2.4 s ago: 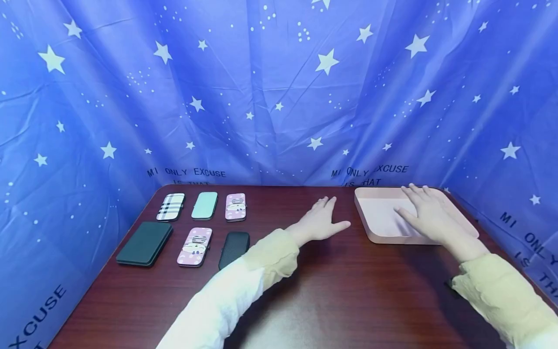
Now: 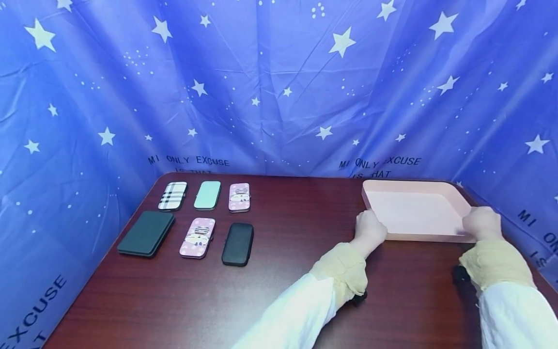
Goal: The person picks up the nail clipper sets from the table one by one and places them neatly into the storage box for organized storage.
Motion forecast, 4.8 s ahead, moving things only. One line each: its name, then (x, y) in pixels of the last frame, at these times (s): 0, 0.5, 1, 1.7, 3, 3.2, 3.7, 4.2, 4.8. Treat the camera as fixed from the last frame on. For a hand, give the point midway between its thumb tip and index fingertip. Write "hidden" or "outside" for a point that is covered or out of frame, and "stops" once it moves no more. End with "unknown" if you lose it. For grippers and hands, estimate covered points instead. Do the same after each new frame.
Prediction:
pink plastic tray: hidden (417, 212) (410, 213) (398, 215) (374, 222) (370, 224) (363, 225) (354, 225) (346, 226)

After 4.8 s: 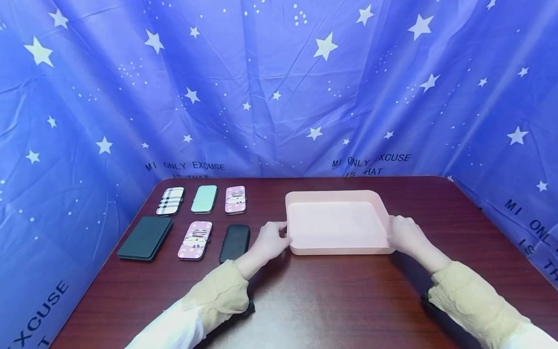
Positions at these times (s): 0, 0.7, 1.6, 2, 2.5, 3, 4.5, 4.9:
pink plastic tray: (338, 222) (331, 225) (318, 230) (313, 233) stops
left hand: (298, 231) (290, 235) (275, 241) (269, 243) (265, 245) (266, 245) (252, 223) (246, 230)
right hand: (402, 232) (393, 235) (382, 240) (377, 242) (373, 239) (361, 218) (356, 203) (359, 202)

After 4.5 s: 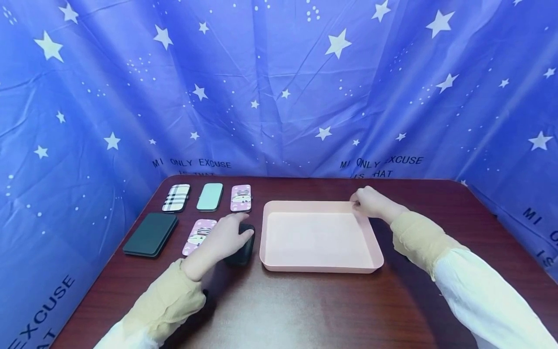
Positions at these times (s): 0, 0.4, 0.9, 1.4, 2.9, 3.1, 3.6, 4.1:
small black nail clipper case: (241, 246) (241, 246) (241, 246) (239, 247) (239, 247) (237, 246) (237, 241) (241, 229)
left hand: (257, 224) (251, 230) (252, 238) (252, 236) (243, 233) (242, 232) (244, 228) (247, 219)

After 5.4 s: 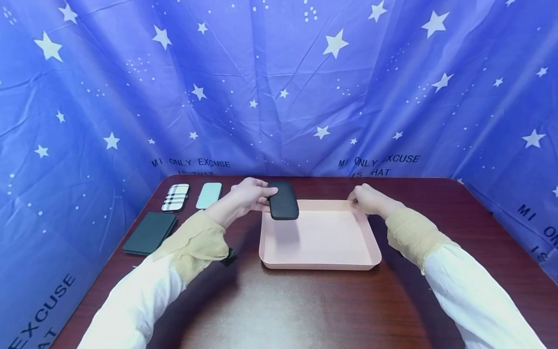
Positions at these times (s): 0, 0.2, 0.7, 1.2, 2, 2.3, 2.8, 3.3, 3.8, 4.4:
small black nail clipper case: (282, 201) (291, 199) (305, 196) (320, 206) (340, 223) (348, 226) (353, 230) stops
left hand: (283, 189) (291, 188) (306, 186) (321, 196) (345, 213) (352, 216) (358, 220) (359, 222) (356, 227) (349, 219)

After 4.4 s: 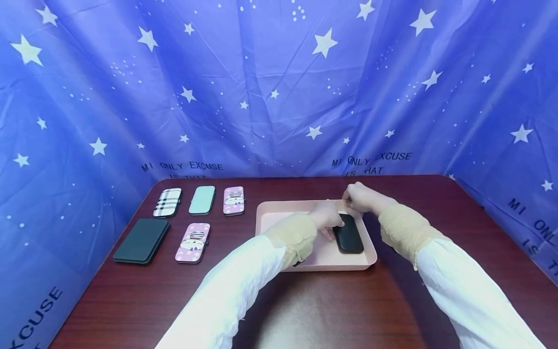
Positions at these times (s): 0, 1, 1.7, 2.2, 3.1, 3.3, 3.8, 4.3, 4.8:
left hand: (344, 219) (350, 219) (353, 212) (348, 203) (336, 228) (325, 229) (293, 228) (262, 224) (233, 218)

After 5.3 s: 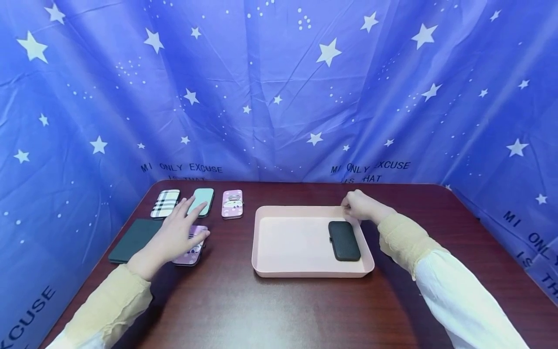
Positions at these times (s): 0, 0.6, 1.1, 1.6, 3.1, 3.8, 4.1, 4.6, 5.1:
pink cartoon nail clipper case: (191, 246) (191, 246) (191, 246) (189, 244) (190, 244) (192, 243) (197, 241) (203, 238) (214, 233)
left hand: (213, 219) (204, 226) (192, 238) (194, 241) (197, 239) (196, 239) (200, 237) (207, 233) (220, 227)

